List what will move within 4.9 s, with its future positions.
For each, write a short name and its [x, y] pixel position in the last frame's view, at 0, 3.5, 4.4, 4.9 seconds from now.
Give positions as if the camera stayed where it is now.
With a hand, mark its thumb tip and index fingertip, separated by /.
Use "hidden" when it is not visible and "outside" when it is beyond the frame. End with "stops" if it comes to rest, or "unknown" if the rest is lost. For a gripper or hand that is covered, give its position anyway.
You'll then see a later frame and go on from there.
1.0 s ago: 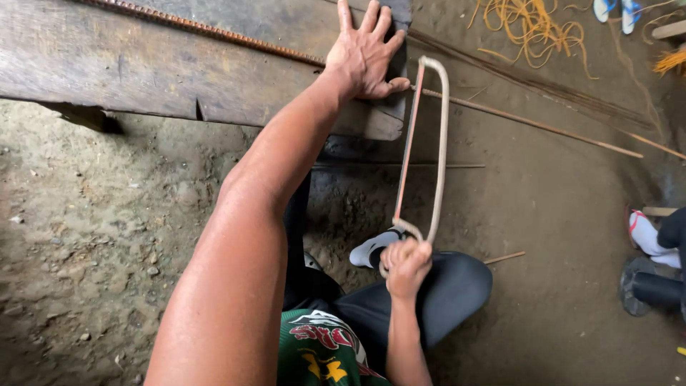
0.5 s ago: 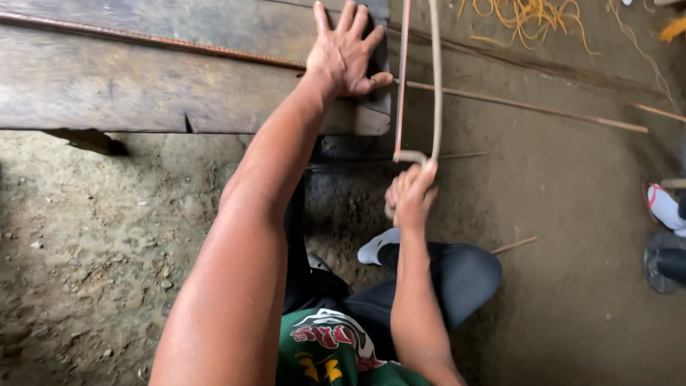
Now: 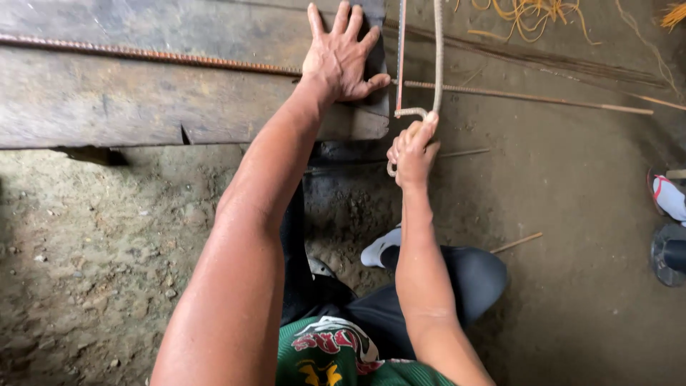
hacksaw with bent rebar frame: [438, 54] [421, 84] [424, 150] [424, 112]
right hand: [434, 130]/[412, 150] [405, 173]/[404, 159] [416, 239]/[409, 248] [422, 201]/[404, 206]

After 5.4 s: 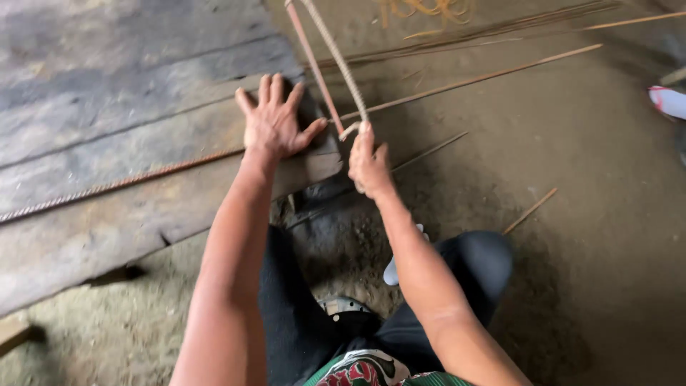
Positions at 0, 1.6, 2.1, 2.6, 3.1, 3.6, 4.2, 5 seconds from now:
hacksaw with bent rebar frame: [343, 66] [360, 153] [343, 76] [364, 104] [383, 148] [336, 73] stops
left hand: [325, 120]/[300, 84] [324, 121]/[299, 87] [322, 120]/[294, 86] [323, 118]/[295, 84] [322, 121]/[294, 85] [326, 125]/[299, 92] [274, 97]/[253, 90] [273, 101]/[253, 92]
right hand: [371, 155]/[366, 137] [396, 229]/[384, 227] [367, 146]/[356, 160] [390, 175]/[384, 201] [417, 234]/[409, 247] [370, 144]/[356, 154] [355, 142]/[345, 157] [353, 144]/[351, 158]

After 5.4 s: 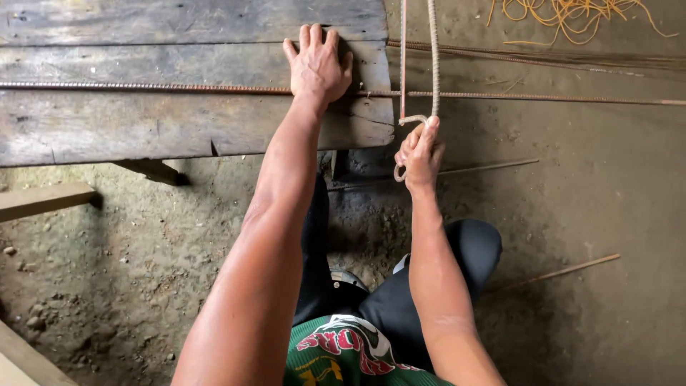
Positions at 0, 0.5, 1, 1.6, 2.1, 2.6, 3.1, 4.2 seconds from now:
hacksaw with bent rebar frame: [435, 59] [437, 72] [441, 101] [440, 124] [441, 104] [446, 51] [440, 128] [425, 82]
right hand: [435, 119]/[416, 149] [435, 151]/[421, 165] [452, 191]/[416, 189] [455, 218]/[430, 237] [450, 194]/[426, 216] [451, 138]/[431, 137] [437, 211]/[429, 229] [417, 170]/[416, 168]

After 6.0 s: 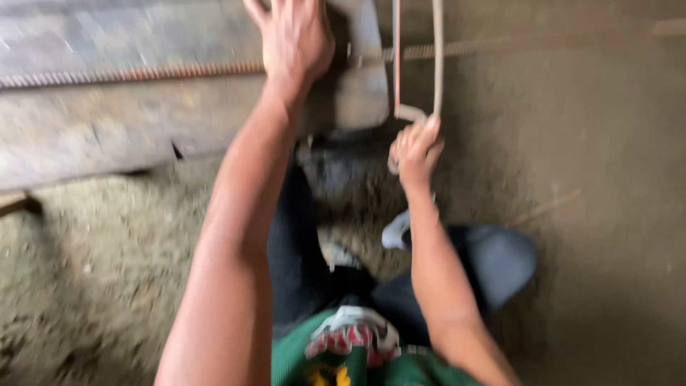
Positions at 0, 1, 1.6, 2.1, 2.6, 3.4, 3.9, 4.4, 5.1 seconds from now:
hacksaw with bent rebar frame: [438, 51] [439, 64] [432, 82] [422, 116] [420, 32] [431, 97] [435, 12] [441, 20] [438, 37]
right hand: [431, 126]/[425, 119] [432, 142]/[407, 162] [422, 165]/[398, 163] [411, 217]/[411, 207] [425, 122]/[417, 95] [432, 203]/[422, 201] [435, 117]/[423, 102] [435, 122]/[432, 107] [433, 137]/[429, 126]

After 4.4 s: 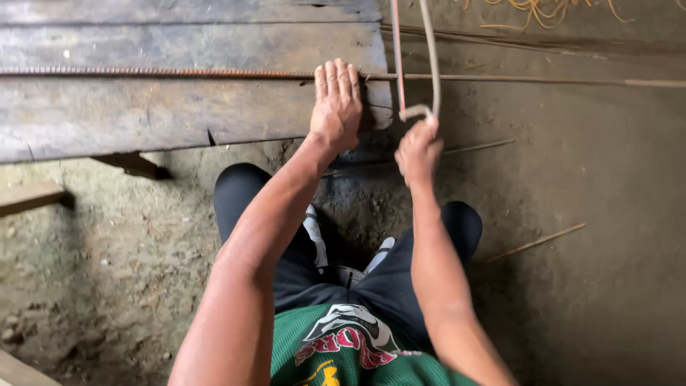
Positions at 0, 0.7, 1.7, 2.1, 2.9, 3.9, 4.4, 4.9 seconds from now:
hacksaw with bent rebar frame: [433, 56] [430, 68] [427, 86] [405, 111] [392, 118] [407, 131] [414, 44] [414, 59]
left hand: [355, 127]/[352, 66] [356, 126]/[352, 66] [353, 130]/[350, 60] [379, 111]/[350, 65] [379, 69]/[343, 35] [366, 62]/[346, 21] [365, 62]/[352, 22] [366, 59]/[350, 17]
right hand: [433, 140]/[430, 128] [431, 152]/[427, 143] [413, 182]/[419, 170] [405, 194]/[405, 205] [387, 200]/[390, 209] [413, 215]/[413, 220] [413, 154]/[414, 137] [423, 159]/[418, 148]

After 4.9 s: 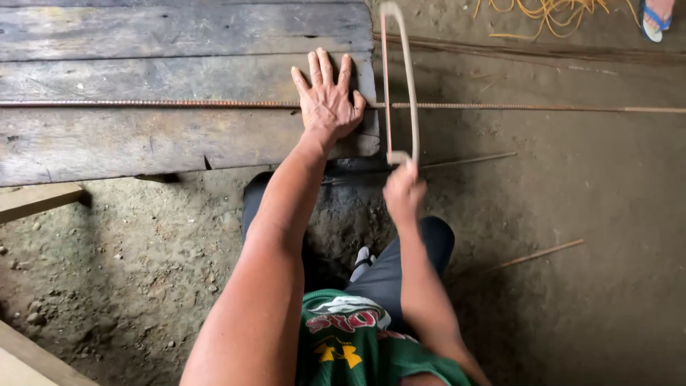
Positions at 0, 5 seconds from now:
left hand: [358, 95]/[345, 53] [377, 97]/[350, 52]
right hand: [415, 183]/[410, 172] [412, 163]/[412, 147]

